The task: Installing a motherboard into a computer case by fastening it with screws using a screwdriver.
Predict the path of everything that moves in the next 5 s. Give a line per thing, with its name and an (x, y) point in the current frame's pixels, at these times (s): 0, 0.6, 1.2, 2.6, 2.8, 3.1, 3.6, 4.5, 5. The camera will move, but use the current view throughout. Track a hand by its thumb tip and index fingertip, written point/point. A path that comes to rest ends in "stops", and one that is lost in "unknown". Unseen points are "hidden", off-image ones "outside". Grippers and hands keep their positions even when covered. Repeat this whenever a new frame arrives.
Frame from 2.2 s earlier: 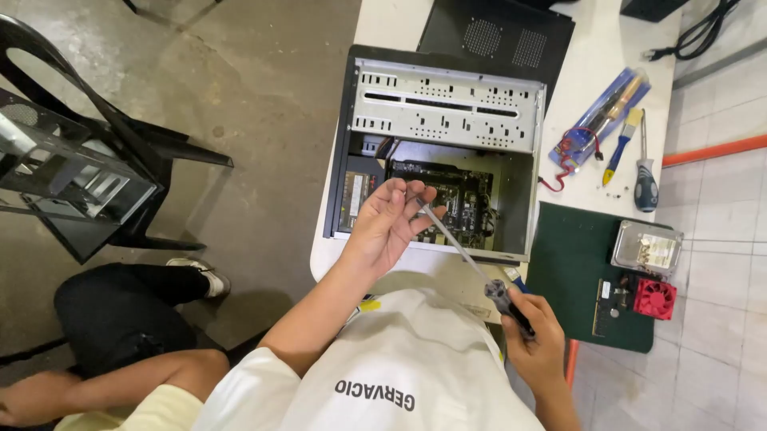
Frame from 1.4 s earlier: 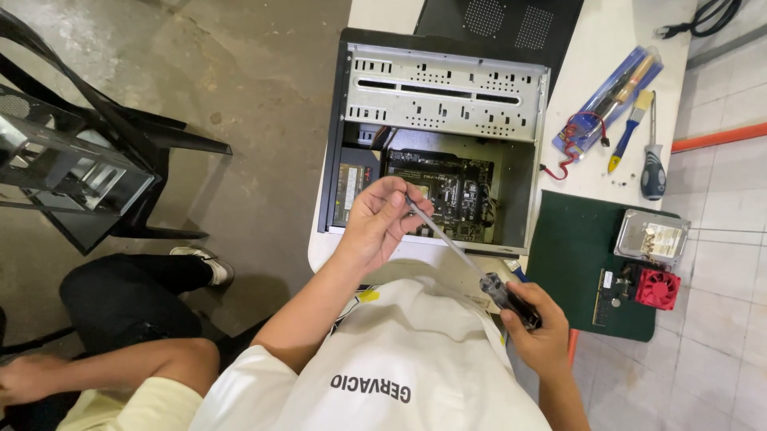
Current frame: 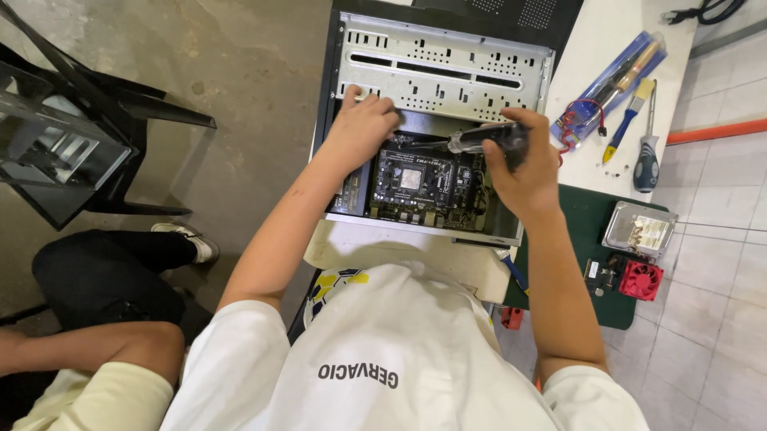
long screwdriver with clear dark handle: (460, 142) (427, 122) (428, 122) (409, 114) (404, 105) (388, 113) (382, 110) (381, 117) (381, 118)
left hand: (390, 136)/(391, 127) (362, 128)/(362, 126) (366, 129)/(371, 126) (403, 134)/(399, 134) (397, 137)/(393, 136) (386, 134)/(387, 100) (393, 118)/(393, 89) (401, 124)/(391, 103) (399, 125)/(392, 100)
right hand: (486, 145)/(507, 118) (443, 119)/(455, 98) (444, 122)/(455, 103) (419, 123)/(414, 104) (395, 111)/(413, 95) (379, 107)/(398, 98) (414, 117)/(382, 106) (399, 132)/(381, 117) (404, 126)/(382, 115)

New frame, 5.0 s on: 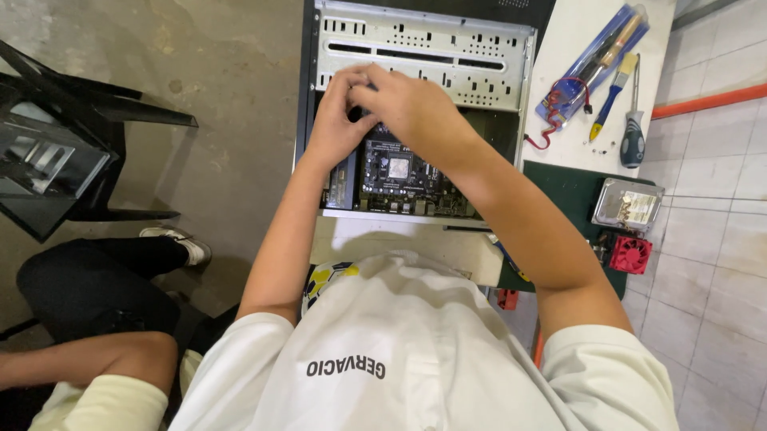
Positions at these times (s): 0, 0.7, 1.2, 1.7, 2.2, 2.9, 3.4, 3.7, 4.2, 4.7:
long screwdriver with clear dark handle: (360, 105) (364, 99) (368, 100) (469, 126) (690, 320) (628, 281) (628, 257) (592, 249) (537, 252) (525, 247)
small metal screw: hidden hidden hidden hidden hidden (621, 120) (682, 154) (615, 162) (499, 173) (449, 157)
left hand: (379, 112)/(370, 87) (383, 107)/(378, 71) (387, 109)/(377, 88) (477, 151)/(487, 101) (584, 159)/(596, 151) (631, 125)/(621, 125) (673, 132)/(667, 141) (610, 148)/(604, 156) (496, 168)/(496, 165) (450, 154)/(452, 147)
right hand: (384, 112)/(360, 103) (348, 106)/(390, 84) (399, 97)/(387, 92) (507, 148)/(515, 116) (679, 361)/(676, 341) (632, 325)/(627, 306) (630, 300)/(636, 276) (590, 291)/(615, 273) (544, 295)/(566, 271) (536, 291)/(558, 265)

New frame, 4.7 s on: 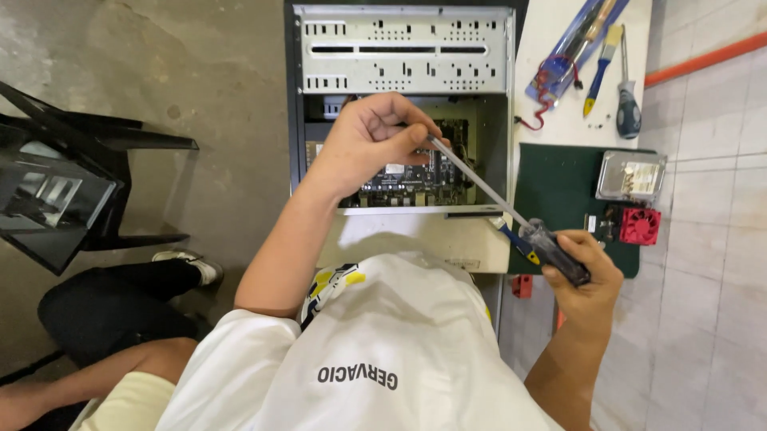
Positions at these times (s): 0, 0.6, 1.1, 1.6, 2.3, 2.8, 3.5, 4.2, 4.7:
long screwdriver with clear dark handle: (523, 224) (561, 206) (551, 197) (447, 188) (418, 187) (404, 183) (351, 170) (346, 179) (342, 178)
small metal screw: (429, 136) (456, 120) (439, 147) hidden hidden hidden hidden hidden hidden
left hand: (429, 133)/(432, 126) (454, 115)/(458, 96) (406, 97)/(399, 112) (384, 124)/(379, 124) (394, 127)/(390, 112) (395, 125)/(390, 112) (371, 190)/(360, 158) (359, 192)/(349, 178) (345, 190)/(355, 165)
right hand: (539, 266)/(558, 239) (594, 244)/(613, 222) (593, 226)/(603, 205) (474, 199)/(461, 184) (441, 200)/(431, 185) (429, 196)/(412, 182) (364, 184)/(354, 177) (364, 187)/(342, 183) (358, 180)/(345, 185)

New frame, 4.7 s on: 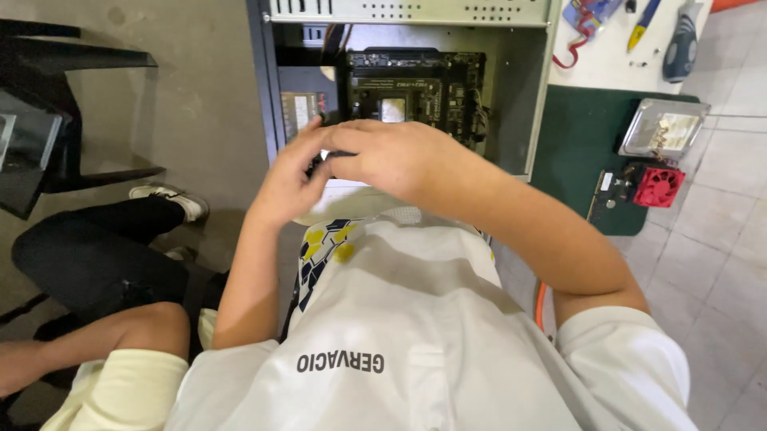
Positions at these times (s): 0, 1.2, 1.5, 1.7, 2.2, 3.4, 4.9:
long screwdriver with clear dark handle: (332, 156) (341, 157) (329, 158) (330, 152) (332, 161) (324, 156) (631, 251)
left hand: (337, 162)/(348, 133) (354, 164)/(362, 136) (365, 175)/(329, 132) (368, 181)/(344, 142) (361, 164)/(339, 140) (361, 163)/(345, 138) (627, 41)/(633, 42)
right hand: (353, 166)/(337, 172) (367, 198)/(354, 175) (325, 192)/(339, 127) (356, 175)/(344, 157) (326, 180)/(338, 138) (348, 163)/(341, 139) (656, 289)/(639, 271)

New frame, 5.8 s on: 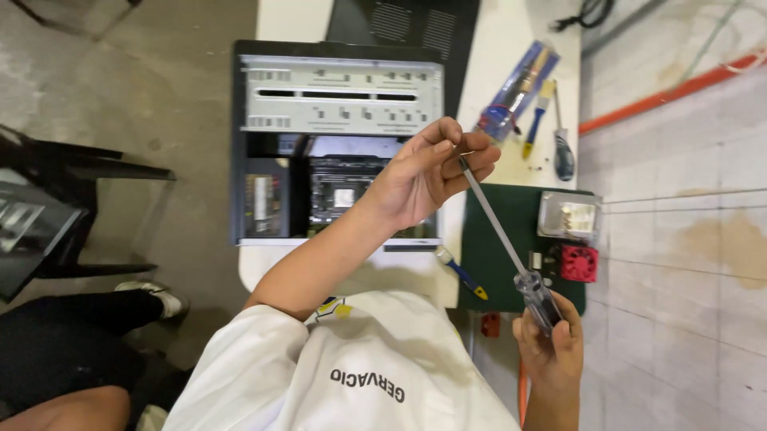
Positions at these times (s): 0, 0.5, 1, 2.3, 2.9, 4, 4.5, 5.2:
long screwdriver with clear dark handle: (523, 272) (461, 285) (477, 305) (525, 271) (433, 238) (403, 227) (403, 238) (391, 222)
small metal screw: (461, 156) (378, 181) (398, 207) (415, 233) (402, 214) hidden hidden hidden
left hand: (448, 146)/(456, 143) (371, 178)/(376, 172) (396, 208)/(400, 199) (389, 216)/(388, 192) (335, 197)/(336, 186) (350, 213)/(351, 197) (405, 262)/(413, 223) (404, 240)/(402, 209)
right hand: (562, 325)/(547, 295) (500, 339)/(488, 306) (520, 362)/(518, 322) (613, 290)/(584, 275) (458, 268)/(461, 240) (397, 242)/(428, 235) (408, 250)/(412, 240) (381, 226)/(404, 206)

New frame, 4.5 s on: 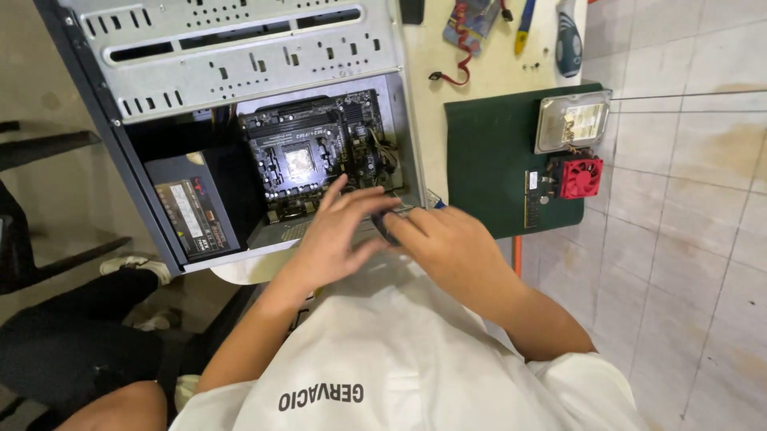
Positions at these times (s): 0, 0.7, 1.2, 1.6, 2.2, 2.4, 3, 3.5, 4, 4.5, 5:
long screwdriver with clear dark handle: (383, 223) (364, 201) (358, 202) (370, 195) (365, 199) (356, 198) (355, 203) (363, 205) (354, 210) (349, 203) (349, 203)
left hand: (391, 244)/(392, 197) (385, 211)/(375, 176) (390, 215)/(370, 174) (384, 211)/(374, 178) (386, 211)/(374, 181) (384, 208)/(350, 157) (392, 210)/(368, 183) (383, 217)/(369, 187) (376, 213)/(355, 191) (376, 209)/(357, 185) (361, 201)/(359, 182)
right hand: (392, 244)/(395, 228) (353, 217)/(377, 185) (373, 223)/(364, 188) (375, 224)/(369, 193) (356, 213)/(366, 182) (352, 209)/(348, 170) (370, 210)/(368, 209) (363, 217)/(373, 196) (346, 227)/(370, 200) (377, 208)/(358, 192) (347, 217)/(357, 191)

